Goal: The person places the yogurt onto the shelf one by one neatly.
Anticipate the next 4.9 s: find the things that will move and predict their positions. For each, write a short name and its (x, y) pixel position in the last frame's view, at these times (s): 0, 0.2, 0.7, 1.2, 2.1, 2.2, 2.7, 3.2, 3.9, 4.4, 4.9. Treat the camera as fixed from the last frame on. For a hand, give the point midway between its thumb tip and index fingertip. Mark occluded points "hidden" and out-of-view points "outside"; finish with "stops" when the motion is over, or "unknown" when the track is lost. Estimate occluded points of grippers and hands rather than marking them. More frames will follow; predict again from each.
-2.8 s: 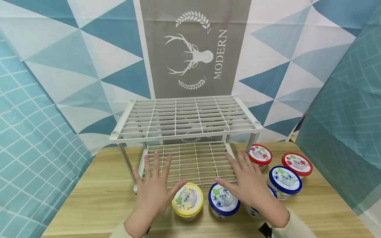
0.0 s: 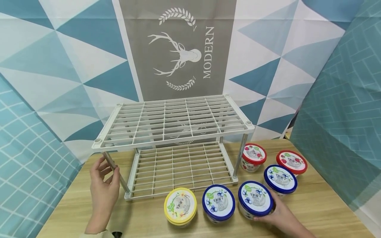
blue-lidded yogurt tub: (255, 201) (255, 201) (255, 201) (259, 192) (261, 172) (261, 170) (259, 162) (255, 154) (247, 145) (239, 139) (231, 136)
right hand: (258, 203) (257, 203) (257, 204) (263, 196) (265, 172) (265, 170) (261, 161) (258, 151) (249, 140) (241, 133) (233, 130)

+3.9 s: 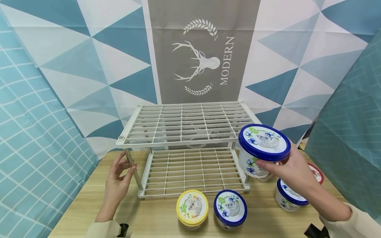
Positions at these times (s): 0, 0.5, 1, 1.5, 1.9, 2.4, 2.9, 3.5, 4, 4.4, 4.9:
blue-lidded yogurt tub: (263, 151) (256, 144) (249, 141) (243, 137) (234, 133) (222, 128) (211, 126) (199, 120) (191, 119) (182, 119) (174, 117)
right hand: (263, 147) (257, 139) (249, 136) (242, 132) (233, 128) (219, 123) (209, 120) (197, 114) (189, 113) (180, 113) (172, 112)

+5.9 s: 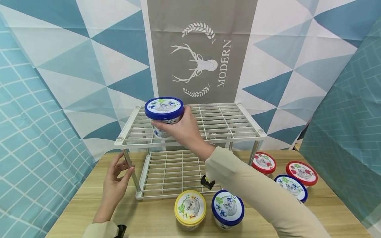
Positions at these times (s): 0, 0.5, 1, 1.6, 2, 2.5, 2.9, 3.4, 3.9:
right hand: (162, 113) (160, 112) (160, 113) (161, 114) (165, 118) (182, 121) (200, 124) (213, 132) (222, 149)

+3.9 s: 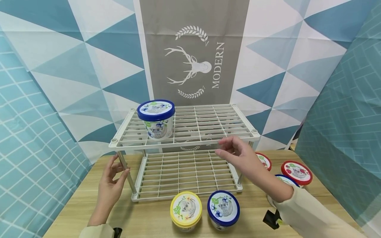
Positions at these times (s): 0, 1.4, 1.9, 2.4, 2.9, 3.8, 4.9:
right hand: (215, 149) (235, 190) (234, 201) (233, 208) (228, 210) (226, 212) (224, 213)

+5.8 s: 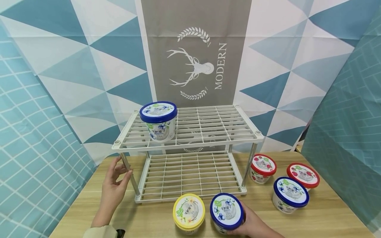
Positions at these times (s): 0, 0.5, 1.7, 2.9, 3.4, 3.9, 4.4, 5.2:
blue-lidded yogurt tub: (226, 214) (227, 212) (232, 205) (231, 199) (231, 194) (230, 189) (231, 186) (230, 181)
right hand: (226, 215) (227, 213) (232, 207) (231, 201) (232, 195) (231, 190) (231, 186) (230, 180)

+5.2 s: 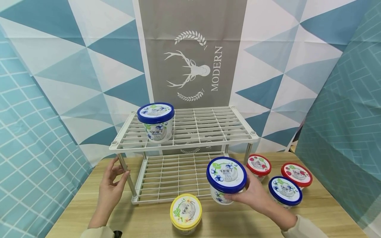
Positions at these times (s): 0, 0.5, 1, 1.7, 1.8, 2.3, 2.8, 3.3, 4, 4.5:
blue-lidded yogurt tub: (226, 180) (223, 174) (222, 170) (222, 165) (221, 163) (220, 156) (220, 149) (219, 142) (216, 133) (214, 129)
right hand: (226, 179) (223, 173) (223, 168) (221, 163) (221, 161) (219, 155) (219, 147) (219, 140) (215, 131) (213, 127)

